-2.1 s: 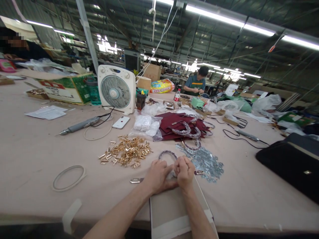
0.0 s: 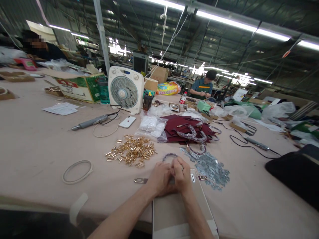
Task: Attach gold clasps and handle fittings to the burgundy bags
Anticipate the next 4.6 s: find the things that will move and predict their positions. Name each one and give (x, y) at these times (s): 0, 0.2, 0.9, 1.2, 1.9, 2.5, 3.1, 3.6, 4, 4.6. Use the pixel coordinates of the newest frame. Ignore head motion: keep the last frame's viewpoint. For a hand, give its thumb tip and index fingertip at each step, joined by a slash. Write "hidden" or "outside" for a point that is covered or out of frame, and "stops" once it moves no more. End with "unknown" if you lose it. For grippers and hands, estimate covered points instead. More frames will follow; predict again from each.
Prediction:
bag panel with beige backing and handle: (180, 204) (182, 206) (182, 206) (182, 207) (181, 216) (183, 215) (184, 212) (182, 207) (182, 208) (182, 212)
small beige cylindrical pressing tool: (175, 171) (177, 172) (179, 180) (183, 176) (186, 178) (167, 188) (170, 180) (172, 173) (163, 173) (165, 178)
left hand: (179, 187)/(177, 177) (180, 189)/(176, 177) (180, 188)/(176, 178) (182, 193)/(179, 172) (159, 183)/(163, 172) (158, 182)/(164, 172) (158, 185)/(163, 182) (166, 194)/(165, 175) (166, 192)/(163, 182) (166, 198)/(166, 179)
right hand: (175, 160)/(174, 171) (180, 160)/(177, 169) (185, 171)/(182, 184) (196, 165)/(191, 173) (200, 164)/(196, 170) (180, 179)/(172, 187) unknown

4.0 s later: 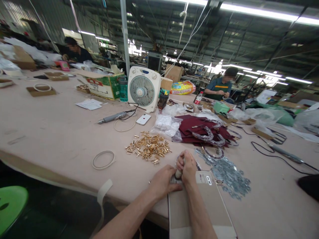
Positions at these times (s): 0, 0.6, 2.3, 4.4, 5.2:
bag panel with beige backing and handle: (198, 208) (199, 212) (200, 207) hidden (195, 216)
small beige cylindrical pressing tool: (180, 171) (184, 175) hidden hidden (269, 217)
strip of cream tape: (103, 192) (103, 192) hidden (103, 194) (177, 212)
left hand: (183, 190)/(179, 180) (183, 196)/(182, 178) (181, 184)/(181, 171) (99, 197)/(95, 204) (167, 225)/(173, 225)
right hand: (186, 151)/(182, 157) (193, 161)/(188, 168) unknown

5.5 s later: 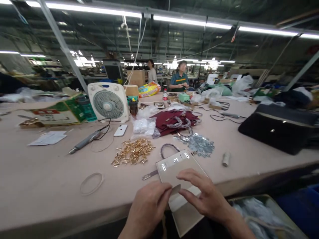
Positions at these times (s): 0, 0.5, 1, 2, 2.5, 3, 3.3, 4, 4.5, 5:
strip of cream tape: (174, 190) (174, 192) (183, 192) (177, 184) (178, 182) (178, 181) (177, 185) (174, 198) (167, 187) (169, 188)
left hand: (169, 193)/(173, 192) (175, 193)/(179, 186) (182, 188)/(184, 199) (178, 177)/(180, 184) (179, 178)/(180, 180) (179, 179)/(179, 177) (176, 181)/(171, 166) (177, 185)/(180, 188) (171, 174)/(171, 181) (171, 177)/(174, 181)
right hand: (182, 191)/(177, 179) (182, 191)/(179, 194) (188, 190)/(186, 193) (187, 155)/(186, 156) (186, 158)/(182, 151) (184, 149)/(183, 147) (182, 168)/(179, 166) (180, 184)/(179, 186) (182, 181)/(181, 185) (175, 160)/(175, 162)

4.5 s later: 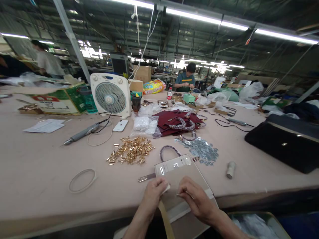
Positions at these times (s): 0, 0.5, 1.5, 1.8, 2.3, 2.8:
bag panel with beige backing and handle: (183, 189) (185, 194) (180, 197) stops
strip of cream tape: (164, 196) (167, 197) (166, 207) (166, 208) (153, 197) (158, 197)
left hand: (170, 181)/(169, 188) (170, 184)/(172, 189) (167, 195)/(167, 172) (168, 192)/(173, 196) (156, 187)/(158, 193) (157, 191)/(161, 196)
right hand: (182, 191)/(181, 196) (176, 164)/(175, 167) (171, 190)/(166, 185) (172, 192)/(169, 194) (172, 184)/(170, 186) (161, 169)/(162, 171)

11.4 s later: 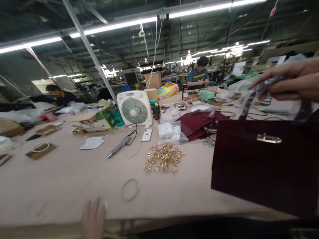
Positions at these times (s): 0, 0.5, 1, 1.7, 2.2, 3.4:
burgundy bag panel with handle: hidden (228, 198) (219, 198) (236, 200) (236, 200) (233, 207)
small gold clasp fitting: hidden hidden hidden (179, 171) (192, 168) (224, 172)
left hand: (102, 209)/(104, 203) (98, 211)/(99, 200) (101, 215)/(98, 207) (156, 191)/(153, 184) (189, 177)/(184, 166) (207, 181)/(201, 171)

